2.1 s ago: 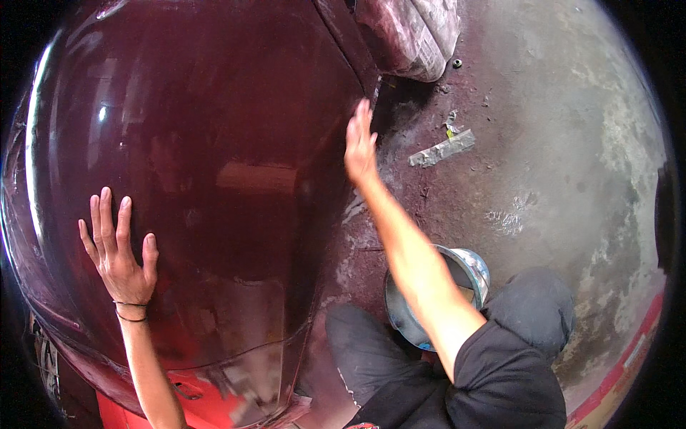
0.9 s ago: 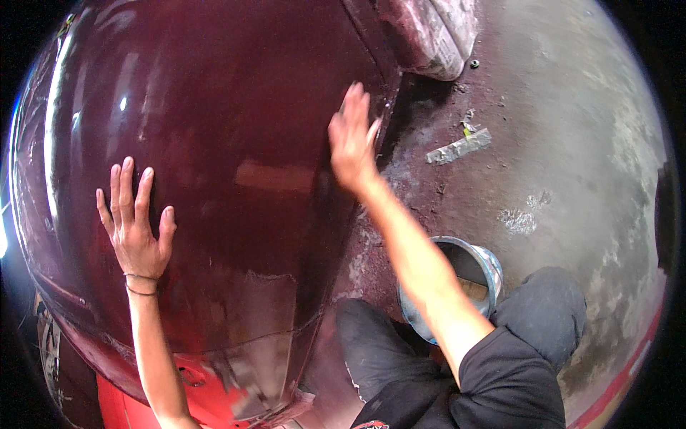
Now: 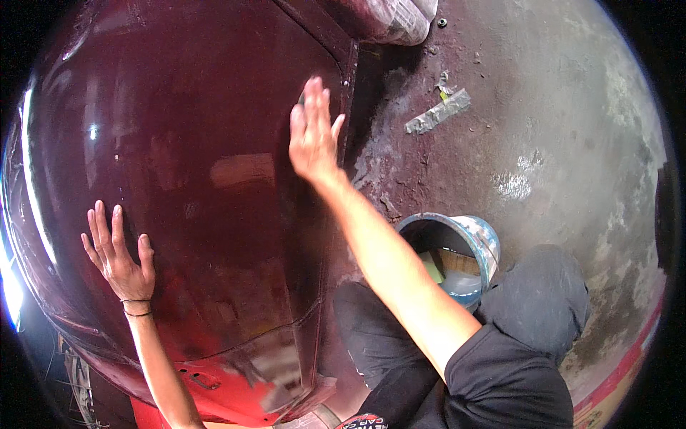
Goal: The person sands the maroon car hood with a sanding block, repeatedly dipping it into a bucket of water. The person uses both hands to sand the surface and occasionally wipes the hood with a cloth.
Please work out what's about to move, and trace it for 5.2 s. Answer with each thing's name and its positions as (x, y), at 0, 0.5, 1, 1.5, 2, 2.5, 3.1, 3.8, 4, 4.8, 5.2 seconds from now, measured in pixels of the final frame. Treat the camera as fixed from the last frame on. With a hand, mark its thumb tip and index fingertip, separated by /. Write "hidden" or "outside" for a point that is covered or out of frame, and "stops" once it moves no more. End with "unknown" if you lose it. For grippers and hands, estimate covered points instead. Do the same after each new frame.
sanding block wrapped in sandpaper: (307, 101) (317, 85) (341, 63) (335, 93) (351, 91) (309, 101) (322, 68) (305, 125) (327, 66) (329, 79) (322, 72)
right hand: (295, 111)/(312, 83) (300, 97)/(318, 72) (341, 66)/(359, 46) (312, 106)/(323, 77) (339, 96)/(358, 71) (298, 109)/(316, 84) (305, 83)/(318, 55) (298, 131)/(309, 102) (316, 79)/(327, 58) (310, 75)/(323, 55) (306, 71)/(321, 49)

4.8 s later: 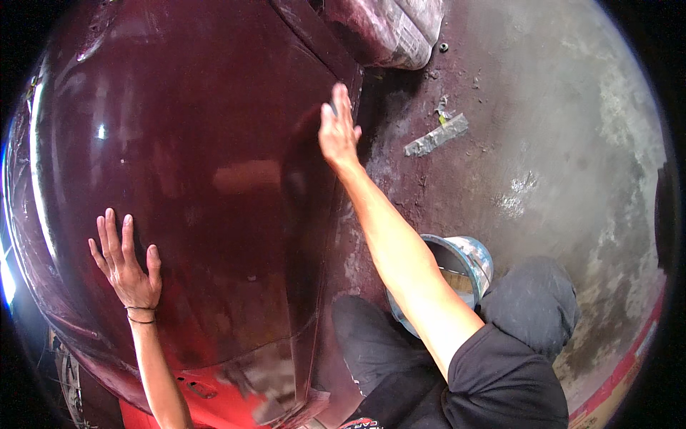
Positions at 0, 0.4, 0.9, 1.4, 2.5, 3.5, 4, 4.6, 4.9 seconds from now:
sanding block wrapped in sandpaper: (336, 104) (329, 97) (289, 111) (287, 159) (348, 158) (310, 86) (293, 54) (293, 120) (318, 124)
left hand: (145, 245)/(127, 215) (145, 245)/(127, 216) (147, 244)/(129, 215) (364, 285)/(359, 263) (470, 278)/(466, 268) (186, 218)/(183, 183) stops
right hand: (318, 100)/(331, 80) (314, 96)/(329, 74) (276, 137)/(291, 101) (281, 170)/(291, 132) (340, 173)/(348, 143) (290, 129)/(308, 92) (283, 84)/(299, 49) (281, 155)/(288, 117) (307, 150)/(321, 118)

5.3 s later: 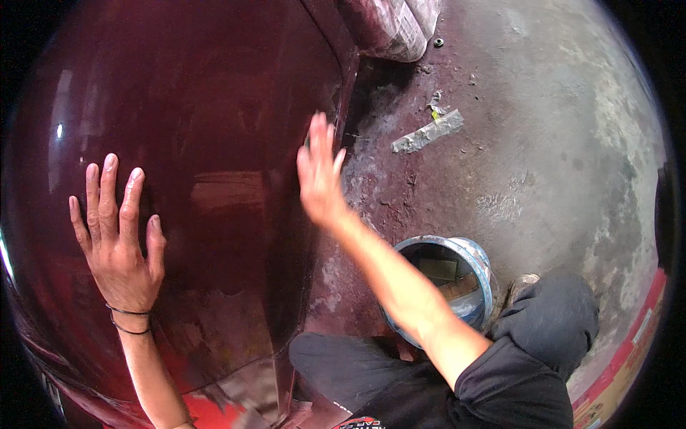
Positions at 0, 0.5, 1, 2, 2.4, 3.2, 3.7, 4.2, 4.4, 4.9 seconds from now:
sanding block wrapped in sandpaper: (312, 137) (321, 58) (299, 35) (284, 74) (286, 40) (266, 134) (280, 150) (299, 166) (315, 120) (329, 136)
right hand: (300, 156)/(317, 122) (305, 69)/(324, 49) (288, 55)/(306, 27) (268, 105)/(285, 57) (263, 72)/(285, 29) (252, 173)/(268, 121) (263, 184)/(278, 136) (285, 192)/(302, 150) (298, 150)/(315, 114) (316, 151)/(331, 124)

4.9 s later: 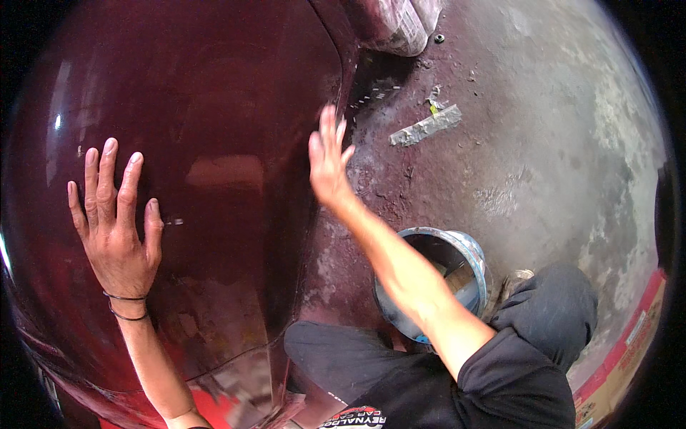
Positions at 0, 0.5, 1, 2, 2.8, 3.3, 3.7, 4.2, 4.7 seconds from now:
sanding block wrapped in sandpaper: (324, 128) (324, 108) (321, 71) (299, 50) (278, 153) (271, 170) (270, 184) (294, 202) (295, 201)
right hand: (310, 142)/(325, 116) (313, 124)/(327, 98) (313, 81)/(327, 57) (270, 66)/(294, 31) (257, 176)/(269, 127) (250, 192)/(262, 142) (258, 210)/(274, 165) (289, 206)/(301, 171) (293, 200)/(305, 169)

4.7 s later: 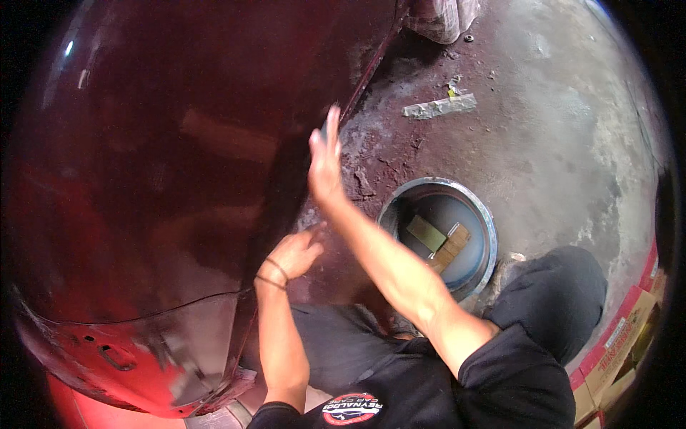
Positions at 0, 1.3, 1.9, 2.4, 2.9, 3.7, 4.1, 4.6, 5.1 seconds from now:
sanding block wrapped in sandpaper: (326, 129) (391, 59) (326, 111) (334, 78) (348, 64) (370, 51) (372, 46) (357, 96) (400, 41)
left hand: (325, 249)/(322, 231) (372, 224)/(369, 205) (364, 223)/(366, 203) (367, 224)/(366, 210) (373, 223)/(371, 208) (375, 222)/(374, 204) (378, 221)/(377, 206) (389, 210)/(392, 195) (416, 203)/(410, 190)
right hand: (326, 125)/(344, 102) (375, 66)/(389, 55) (326, 108)/(349, 83) (333, 81)/(354, 55) (340, 77)/(360, 48) (365, 50)/(382, 29) (371, 47)/(389, 30) (355, 86)/(372, 69) (389, 37)/(404, 20)

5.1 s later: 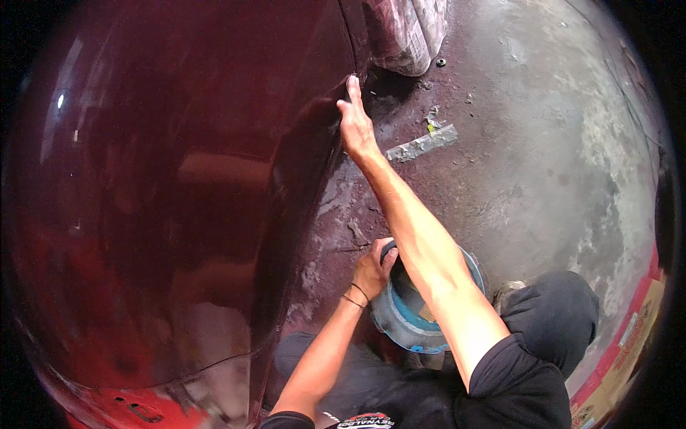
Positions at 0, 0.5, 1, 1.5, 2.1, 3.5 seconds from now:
sanding block wrapped in sandpaper: (348, 93) (340, 68) (318, 28) (322, 3) (276, 121) (341, 81)
right hand: (335, 94)/(348, 69) (333, 73)/(344, 53) (293, 60)/(312, 24) (300, 24)/outside (262, 155)/(287, 109) (334, 98)/(350, 76)

